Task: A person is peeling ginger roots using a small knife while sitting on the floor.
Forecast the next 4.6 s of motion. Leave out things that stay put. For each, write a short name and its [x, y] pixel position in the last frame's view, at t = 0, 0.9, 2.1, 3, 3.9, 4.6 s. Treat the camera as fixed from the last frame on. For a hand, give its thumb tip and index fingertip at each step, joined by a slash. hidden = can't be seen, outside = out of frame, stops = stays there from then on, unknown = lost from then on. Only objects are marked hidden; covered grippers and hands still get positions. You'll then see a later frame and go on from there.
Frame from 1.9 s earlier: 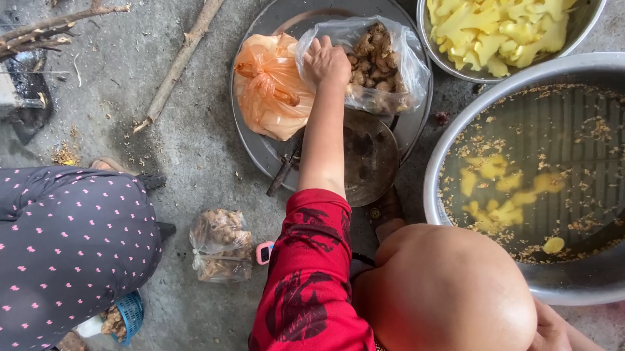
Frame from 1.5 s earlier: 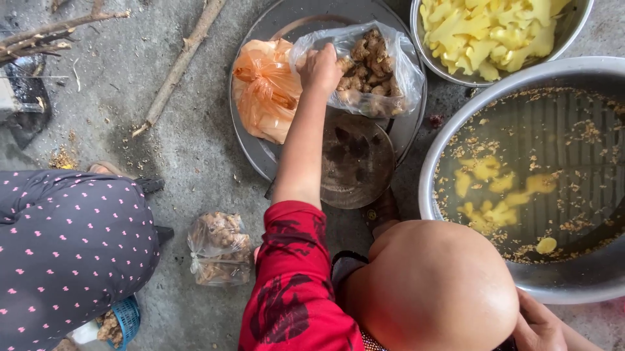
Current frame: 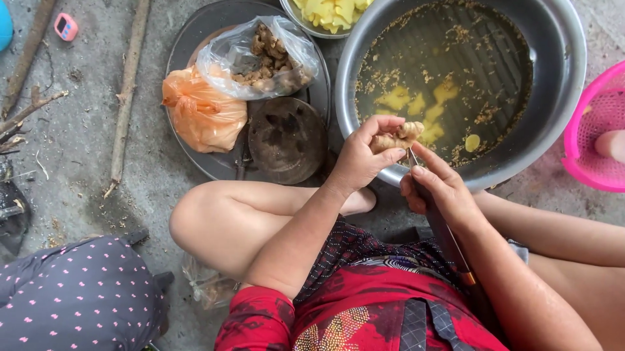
knobby ginger root: [396, 137] [393, 142] [392, 150] [400, 152] [409, 153] [409, 156]
left hand: [406, 153]/[400, 118] [409, 154]/[402, 130] [407, 160]/[404, 141] [409, 160]/[409, 144] [408, 150]/[409, 153] [405, 156]/[408, 154]
right hand: [421, 170]/[414, 142] [423, 168]/[420, 135] [427, 171]/[421, 137] [436, 167]/[426, 136] [436, 169]/[423, 135] [440, 167]/[418, 137]

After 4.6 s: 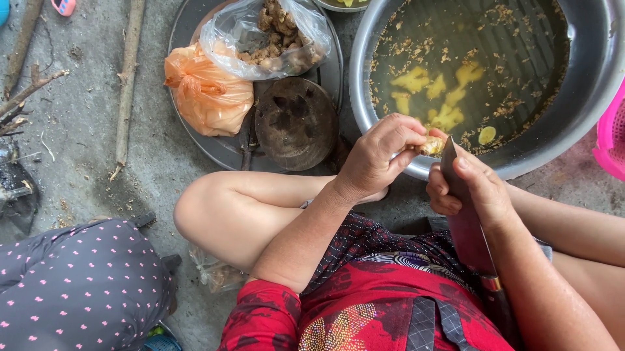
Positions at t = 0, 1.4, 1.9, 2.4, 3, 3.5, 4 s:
knobby ginger root: [428, 146] hidden hidden [411, 137] [381, 140] [388, 125] [400, 139]
knife with dark handle and brass collar: [470, 235] hidden hidden [460, 225] [454, 233] [462, 223] [461, 238]

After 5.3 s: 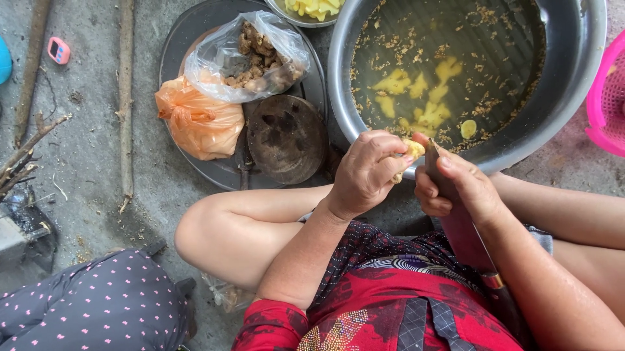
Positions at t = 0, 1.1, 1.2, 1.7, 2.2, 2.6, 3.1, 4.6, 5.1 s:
knobby ginger root: [409, 154] [412, 155] [410, 155] [408, 158] [404, 164] [400, 169] [401, 166] [395, 163] [394, 162]
left hand: [412, 160]/[415, 159] [416, 170]/[414, 172] [416, 169]/[414, 172] [410, 173]/[404, 178] [407, 169]/[408, 167] [402, 172]/[397, 170] [402, 166]/[403, 167] [407, 169]/[393, 162] [403, 166]/[393, 162]
right hand: [444, 160]/[420, 130] [441, 159]/[411, 137] [439, 162]/[409, 136] [440, 162]/[406, 140] [442, 163]/[409, 139] [439, 163]/[408, 143] [439, 164]/[411, 139] [426, 170]/[409, 138] [430, 166]/[409, 137]

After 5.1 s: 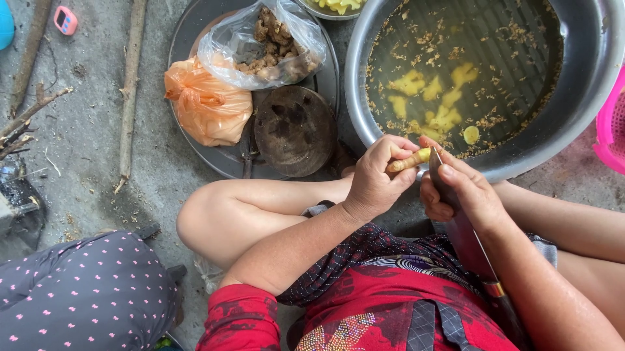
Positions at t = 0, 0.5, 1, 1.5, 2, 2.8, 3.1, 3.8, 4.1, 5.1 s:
left hand: [418, 165]/[408, 161] [418, 168]/[408, 153] [414, 164]/[411, 145] [413, 166]/[410, 150] [411, 167]/[402, 155] [416, 162]/[406, 149] [416, 166]/[409, 151] [415, 166]/[405, 152] [416, 164]/[408, 155] [416, 165]/[411, 154]
right hand: [446, 167]/[426, 137] [447, 168]/[429, 137] [442, 170]/[426, 138] [439, 172]/[425, 142] [428, 184]/[435, 138] [431, 181]/[436, 147] [422, 186]/[428, 153] [428, 182]/[429, 145] [429, 185]/[424, 148] [444, 177]/[434, 150]

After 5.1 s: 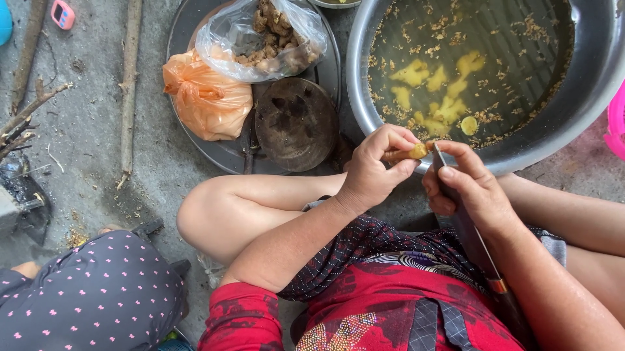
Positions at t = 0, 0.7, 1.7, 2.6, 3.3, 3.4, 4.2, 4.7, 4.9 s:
knobby ginger root: [409, 153] [402, 150] [404, 171] [410, 147] [412, 150] [412, 152] [415, 153] [416, 133] [422, 128]
left hand: [418, 160]/[412, 149] [412, 148]/[409, 131] [419, 159]/[410, 144] [417, 158]/[407, 141] [416, 160]/[408, 146] [417, 160]/[410, 148] [418, 158]/[415, 151] [414, 153]/[420, 157] [412, 159]/[423, 158]
right hand: [447, 172]/[436, 144] [424, 185]/[430, 142] [424, 184]/[426, 153] [435, 176]/[428, 135] [444, 175]/[433, 136] [442, 176]/[432, 136] [442, 177]/[431, 137] [444, 179]/[428, 145] [444, 179]/[432, 144]

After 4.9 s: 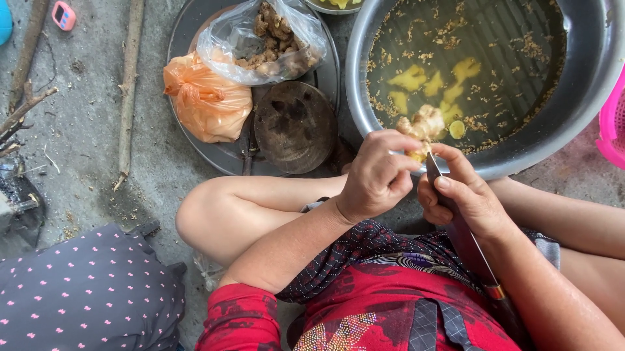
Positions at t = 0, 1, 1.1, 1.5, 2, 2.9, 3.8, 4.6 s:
knobby ginger root: [420, 130] [410, 138] [410, 138] [405, 137] [409, 142] [411, 139] [406, 130] [409, 137]
left hand: [410, 160]/[421, 160] [416, 153]/[407, 120] [416, 153]/[409, 120] [410, 152]/[411, 118] [414, 157]/[423, 126] [414, 151]/[427, 122] [403, 134]/[405, 105] [413, 142]/[408, 120]
right hand: [441, 181]/[429, 146] [437, 185]/[427, 146] [438, 186]/[427, 147] [438, 186]/[425, 148] [438, 184]/[425, 155] [432, 183]/[418, 154] [441, 175]/[429, 142] [435, 185]/[421, 146]

